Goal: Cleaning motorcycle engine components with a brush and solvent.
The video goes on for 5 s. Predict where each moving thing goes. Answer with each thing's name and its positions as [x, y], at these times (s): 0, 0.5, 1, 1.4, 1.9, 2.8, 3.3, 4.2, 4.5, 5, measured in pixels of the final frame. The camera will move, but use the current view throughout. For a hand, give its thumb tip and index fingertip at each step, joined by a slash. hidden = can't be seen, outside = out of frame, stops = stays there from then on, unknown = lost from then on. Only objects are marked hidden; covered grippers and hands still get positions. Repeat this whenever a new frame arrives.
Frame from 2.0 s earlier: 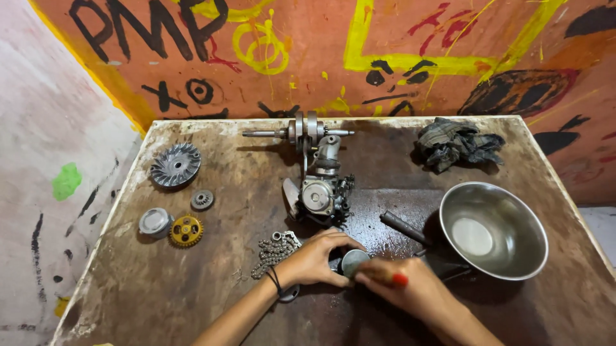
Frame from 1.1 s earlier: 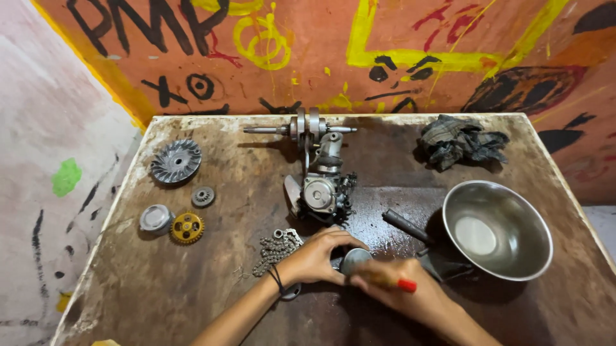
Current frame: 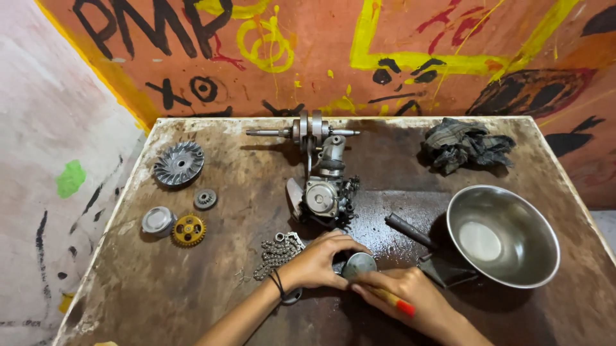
wooden paintbrush with red tip: [383, 295] [395, 267] [377, 292] [383, 299] [388, 264] [378, 285] [388, 266] [377, 280] [384, 270] [384, 289]

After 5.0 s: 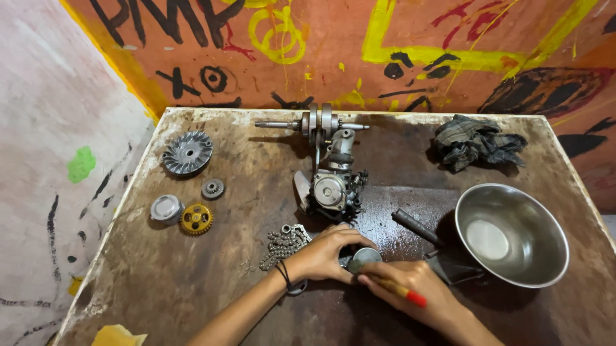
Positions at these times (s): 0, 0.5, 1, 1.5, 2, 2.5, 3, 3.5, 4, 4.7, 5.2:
wooden paintbrush with red tip: [389, 285] [392, 264] [390, 274] [394, 268] [385, 290] [383, 262] [384, 274] [394, 269] [395, 267] [394, 270] [377, 277]
right hand: [366, 279]/[366, 268] [369, 264]/[369, 254] [368, 273]/[368, 266] [367, 270]/[367, 258] [360, 277]/[361, 266] [365, 267]/[367, 257] [363, 272]/[363, 263] [371, 274]/[369, 263] [370, 267]/[369, 255] [367, 272]/[368, 261] [359, 278]/[357, 264]

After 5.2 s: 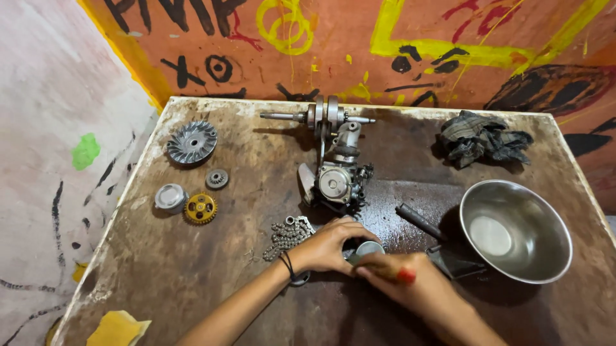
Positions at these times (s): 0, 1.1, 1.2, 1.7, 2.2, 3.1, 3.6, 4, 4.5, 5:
wooden paintbrush with red tip: [383, 269] [390, 278] [403, 257] [394, 263] [394, 279] [405, 258] [391, 280] [397, 280] [413, 253] [411, 267]
right hand: [365, 269]/[363, 256] [370, 273]/[369, 262] [375, 265]/[374, 254] [371, 263]/[371, 251] [372, 273]/[371, 260] [376, 261]/[377, 250] [370, 270]/[370, 260] [373, 273]/[373, 260] [383, 258]/[383, 248] [386, 266]/[383, 255]

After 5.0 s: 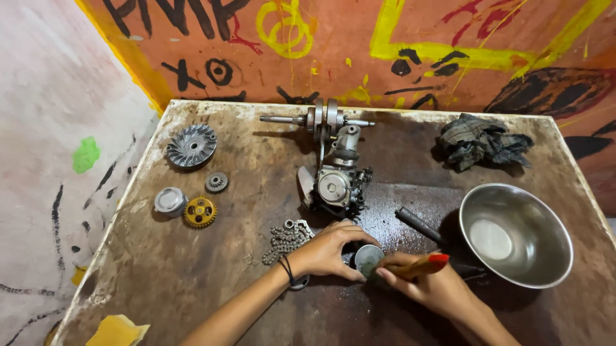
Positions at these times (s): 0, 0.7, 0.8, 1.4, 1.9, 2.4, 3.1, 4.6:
wooden paintbrush with red tip: [409, 269] [401, 247] [389, 261] [385, 264] [386, 263] [389, 257] [384, 270] [391, 268]
right hand: [384, 269]/[382, 257] [373, 261]/[372, 250] [370, 262]/[370, 251] [365, 267]/[364, 254] [367, 267]/[368, 256] [367, 261]/[369, 249] [367, 267]/[367, 254] [371, 268]/[370, 257]

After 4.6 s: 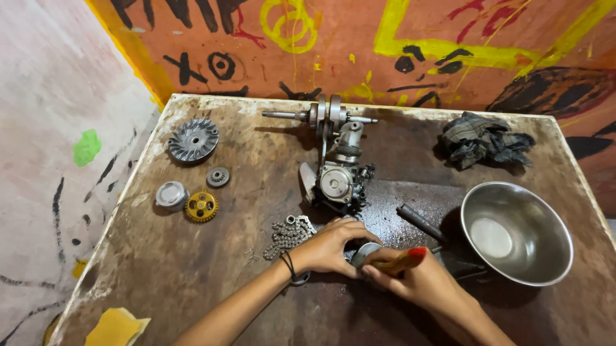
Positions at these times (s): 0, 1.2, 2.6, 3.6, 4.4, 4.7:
wooden paintbrush with red tip: [393, 264] [394, 266] [405, 244] [393, 242] [394, 258] [393, 262]
right hand: [373, 264]/[372, 253] [372, 263]/[371, 251] [376, 255]/[376, 245] [368, 252]/[369, 244] [372, 260]/[371, 249] [374, 262]/[373, 251]

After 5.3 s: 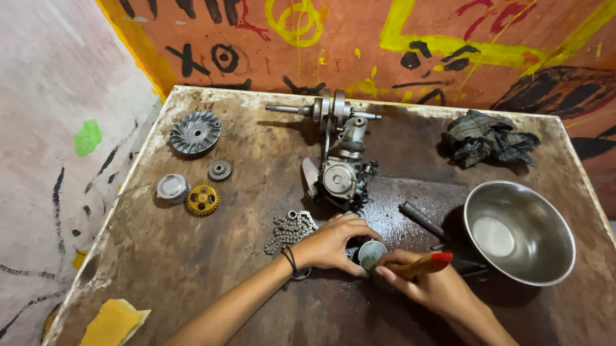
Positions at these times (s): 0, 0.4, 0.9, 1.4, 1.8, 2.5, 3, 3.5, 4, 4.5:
wooden paintbrush with red tip: [412, 267] [421, 252] [413, 259] [409, 242] [395, 255] [395, 250] [394, 252] [400, 247] [398, 260] [412, 243]
right hand: [385, 266]/[383, 255] [392, 259]/[392, 249] [391, 262]/[391, 253] [376, 250]/[377, 240] [370, 258]/[370, 246] [370, 259]/[369, 247] [371, 256]/[370, 240] [374, 258]/[371, 248] [376, 261]/[375, 249] [378, 251]/[378, 241]

